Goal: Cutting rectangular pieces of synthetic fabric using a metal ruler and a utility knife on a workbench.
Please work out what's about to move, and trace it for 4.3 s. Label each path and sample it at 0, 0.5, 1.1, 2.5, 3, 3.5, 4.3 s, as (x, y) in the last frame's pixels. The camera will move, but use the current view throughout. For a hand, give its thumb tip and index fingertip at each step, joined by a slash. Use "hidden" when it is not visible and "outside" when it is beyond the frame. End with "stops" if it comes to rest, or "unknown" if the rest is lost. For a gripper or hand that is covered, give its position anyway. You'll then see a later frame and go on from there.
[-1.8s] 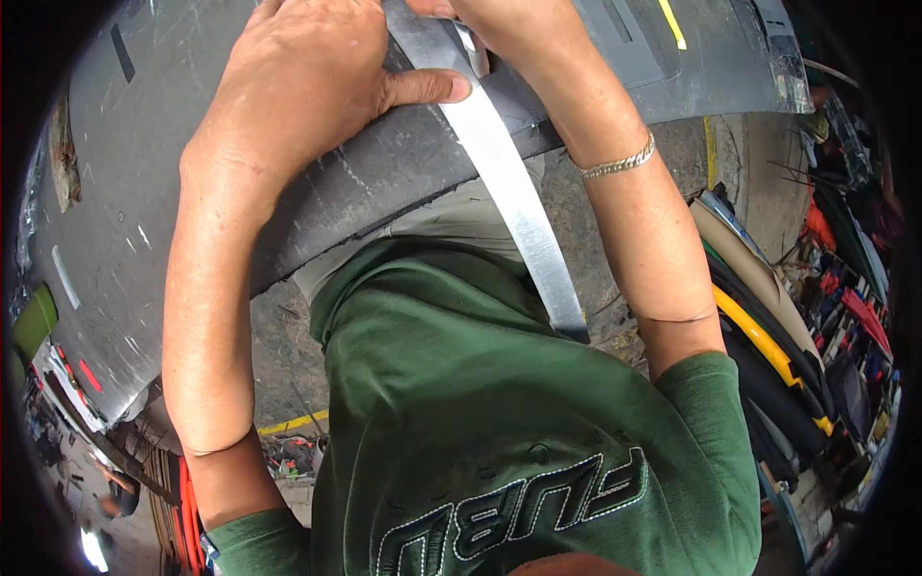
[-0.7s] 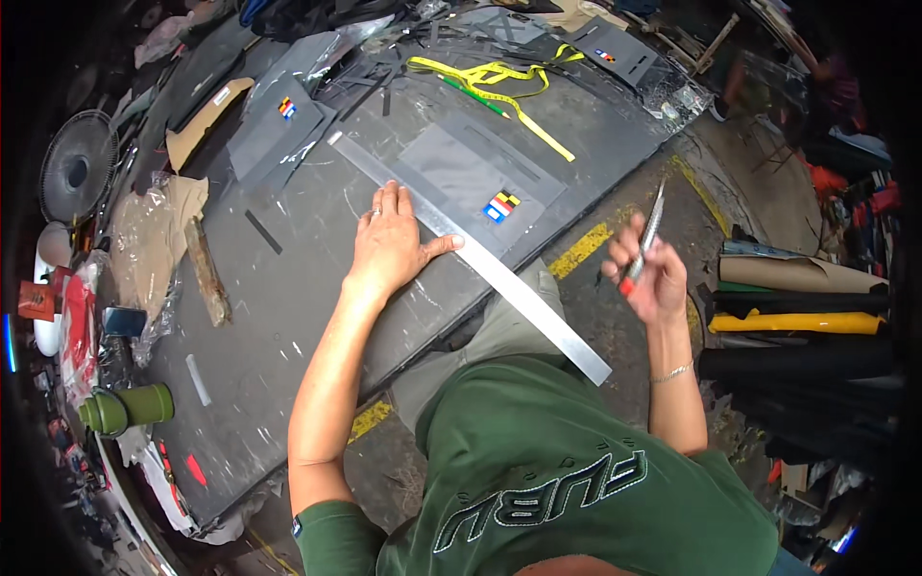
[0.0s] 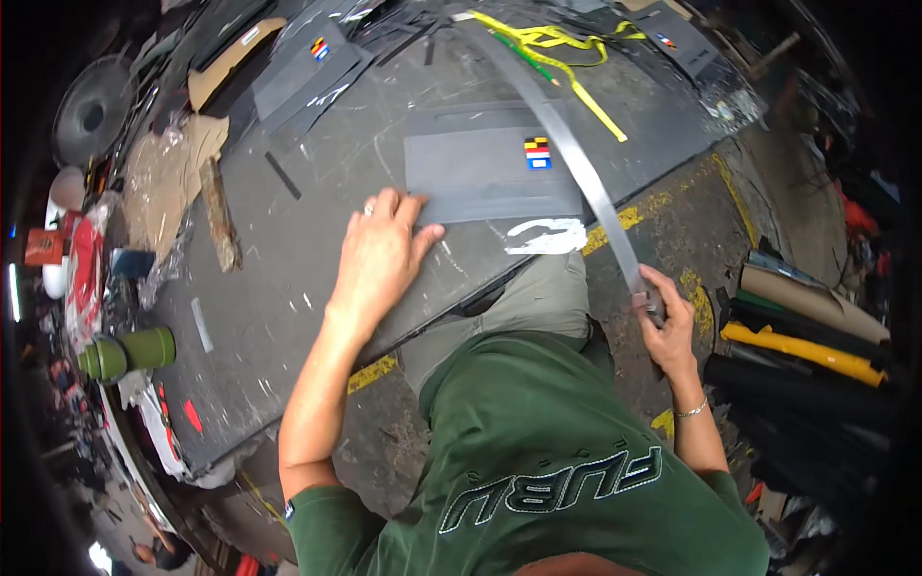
long metal ruler: (573, 156) (537, 155) (523, 153) (600, 149) stops
utility knife: (653, 305) (630, 298) (602, 282) (491, 143) (506, 140) (499, 143) (515, 124)
gray slotted fabric panel with flag patch: (490, 166) (495, 164) (501, 165) (498, 192) (506, 210) (470, 231) (490, 234)
left hand: (442, 232)/(426, 198) (472, 253)/(452, 200) (429, 133)/(409, 127) (432, 143)/(431, 135) (446, 155)/(441, 142) (430, 154)/(422, 145) (479, 167)/(463, 146)
right hand: (639, 303)/(644, 271) (611, 298)/(616, 263) (594, 286)/(602, 246) (461, 154)/(478, 160) (474, 151)/(476, 166) (478, 166)/(504, 151) (483, 137)/(491, 142)

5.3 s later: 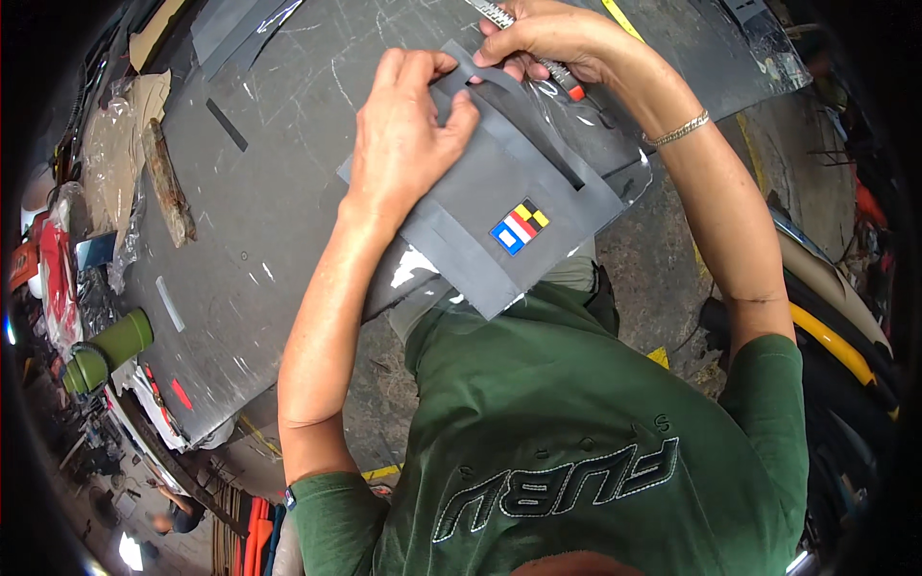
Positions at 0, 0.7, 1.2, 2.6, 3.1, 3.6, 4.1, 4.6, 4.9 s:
long metal ruler: (642, 85) (642, 85) (642, 85) (642, 85) (642, 85) (652, 122) (516, 145) (495, 143) (489, 142)
utility knife: (530, 46) (532, 81) (533, 111) (553, 69) (699, 170) (742, 236) (634, 297) (627, 325) (594, 236)
gray slotted fabric panel with flag patch: (483, 184) (495, 180) (477, 184) (476, 177) (477, 175) (500, 89) (531, 67) stops
left hand: (475, 94)/(454, 72) (466, 72)/(451, 69) (447, 63)/(432, 71) (375, 47)/(373, 64) (401, 210)/(411, 150) (448, 142)/(407, 92) (461, 137)/(403, 78) (479, 149)/(414, 70) (466, 142)/(416, 64)
right hand: (485, 61)/(499, 64) (525, 33)/(540, 2) (539, 141)/(528, 90) (559, 86)/(559, 44) (683, 182)/(710, 165) (701, 246)/(709, 213) (607, 290)/(608, 275) (607, 320)/(617, 302) (568, 245)/(568, 243)

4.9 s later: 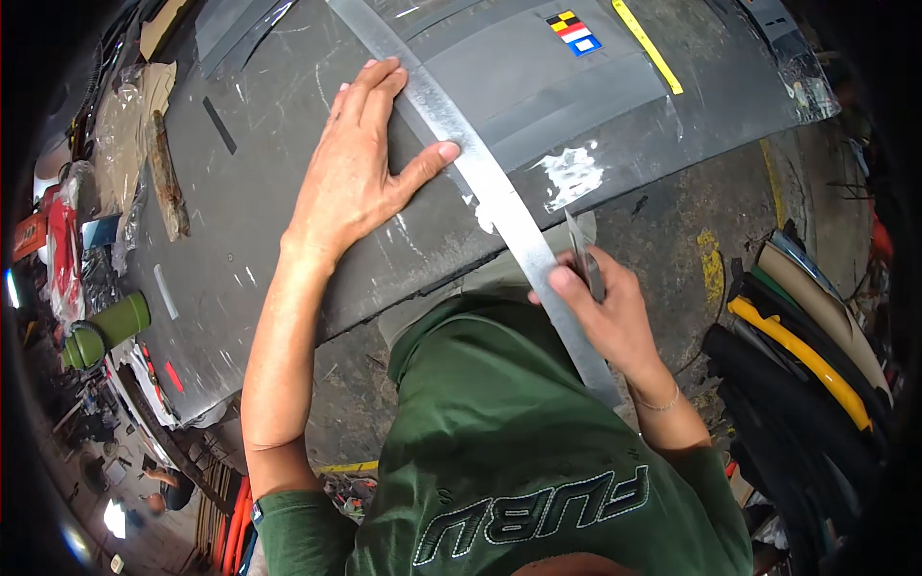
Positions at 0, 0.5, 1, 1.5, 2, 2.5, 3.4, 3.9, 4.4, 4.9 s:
utility knife: (585, 265) (574, 246) (584, 244) (583, 246) (584, 247) (585, 248) (590, 250) (593, 238) (585, 240) (584, 240)
left hand: (453, 155)/(404, 69) (463, 167)/(397, 72) (471, 171)/(409, 73) (467, 171)/(408, 70) (458, 166)/(414, 67) (459, 168)/(415, 67) (471, 175)/(410, 73) (379, 106)/(382, 50) (457, 156)/(389, 60) unknown
right hand: (554, 274)/(557, 269) (531, 253)/(541, 248) (543, 251)/(546, 251) stops

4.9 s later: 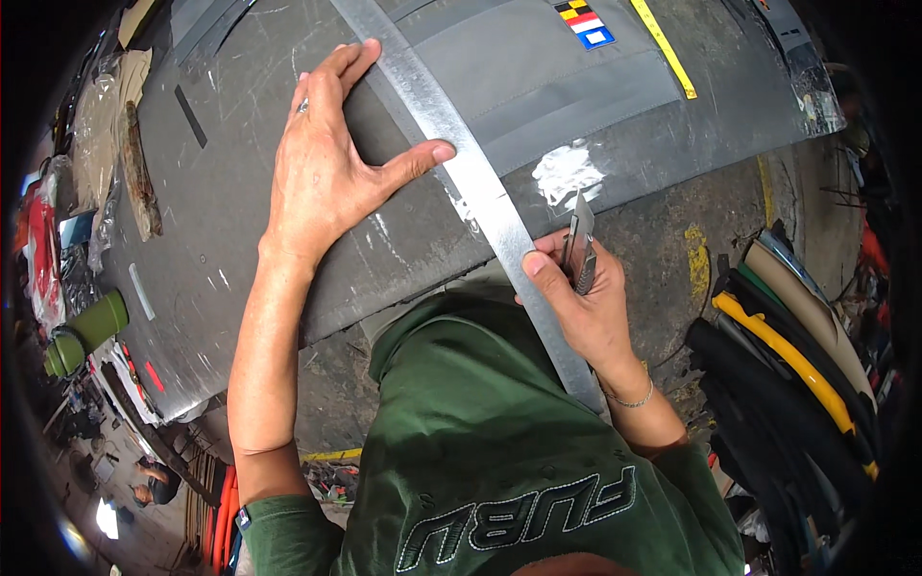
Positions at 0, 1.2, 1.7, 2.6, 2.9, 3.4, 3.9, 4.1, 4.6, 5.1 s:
long metal ruler: (465, 161) (464, 155) (470, 160) (472, 164) (469, 160) (452, 141) (459, 142) (459, 142) (460, 142) (471, 144)
utility knife: (579, 246) (576, 240) (578, 244) (628, 241) (675, 244) (670, 229) (551, 218) (537, 214) (529, 212) (526, 200)
right hand: (531, 258)/(536, 257) (535, 250)/(540, 250) (531, 256)/(536, 256) (586, 252)/(589, 228) (652, 273)/(662, 235) (660, 247)/(690, 200) (573, 257)/(560, 178) (568, 260)/(544, 189) (568, 270)/(536, 192) (575, 267)/(530, 176)

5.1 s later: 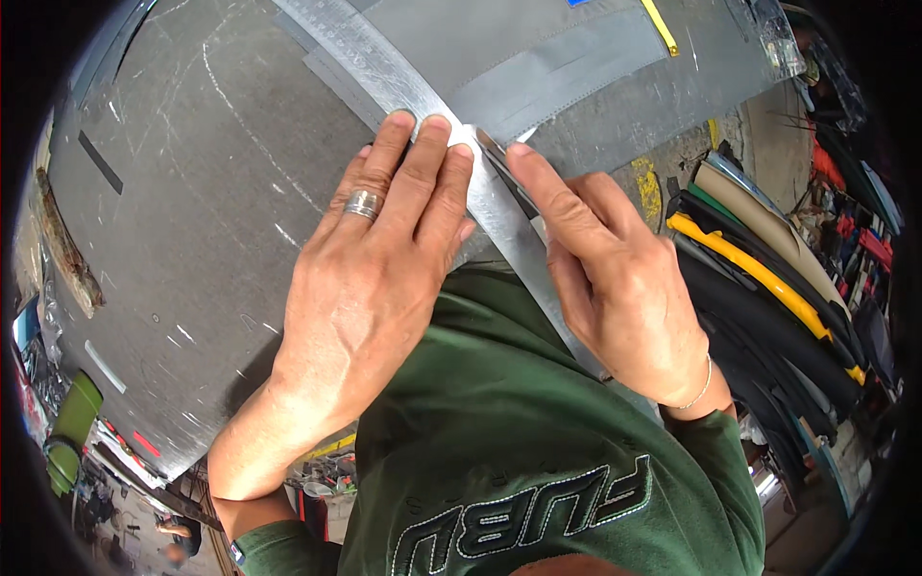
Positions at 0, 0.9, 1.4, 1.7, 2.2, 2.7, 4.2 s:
long metal ruler: (439, 122) (456, 147) (455, 157) (460, 162) (476, 175) stops
utility knife: (516, 180) (539, 182) (767, 148) (669, 108) (458, 85) (457, 94) (462, 115)
left hand: (452, 226)/(460, 156) (448, 215)/(463, 150) (448, 207)/(458, 151) (445, 206)/(459, 150) (462, 209)/(466, 153) stops
right hand: (573, 243)/(522, 155) (583, 230)/(560, 140) (848, 230)/(720, 83) unknown

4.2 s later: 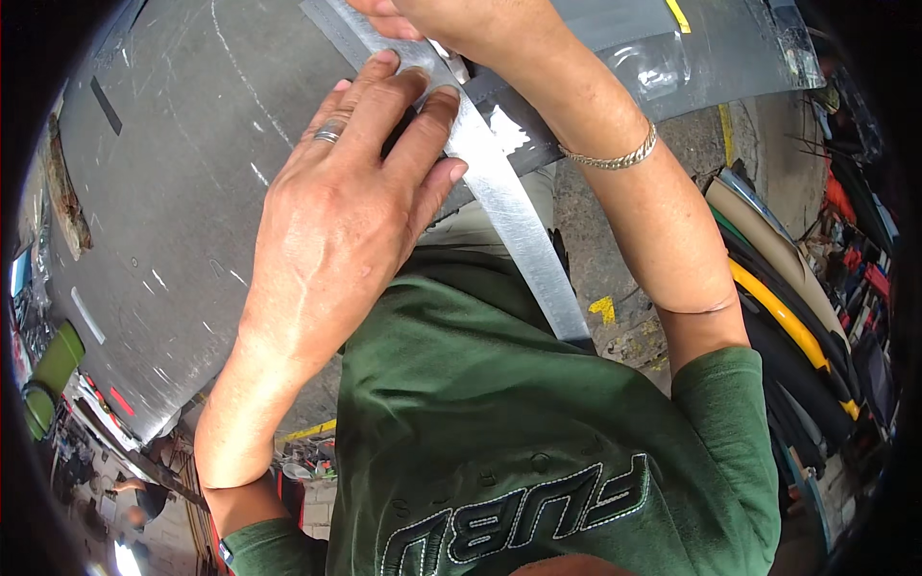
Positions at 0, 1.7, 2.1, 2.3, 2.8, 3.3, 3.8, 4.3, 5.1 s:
long metal ruler: (468, 132) (441, 137) (455, 112) (451, 115) (496, 8) (692, 76) (621, 53) (623, 82) (580, 38)
utility knife: (451, 58) (779, 93) (706, 168) (690, 210) (590, 265) (695, 223) (668, 178) (676, 199) (663, 258)
gray slotted fabric panel with flag patch: (583, 22) (583, 22) (583, 22) (583, 22) (583, 22) (347, 66) (349, 93) (345, 94) (460, 24)
left hand: (450, 165)/(454, 100) (448, 183)/(432, 128) (458, 176)/(477, 119) (420, 125)/(422, 59) (313, 70)/(286, 19) (388, 159)/(334, 94) (372, 4)/outside (284, 231)/(229, 135) (393, 117)/(296, 21)

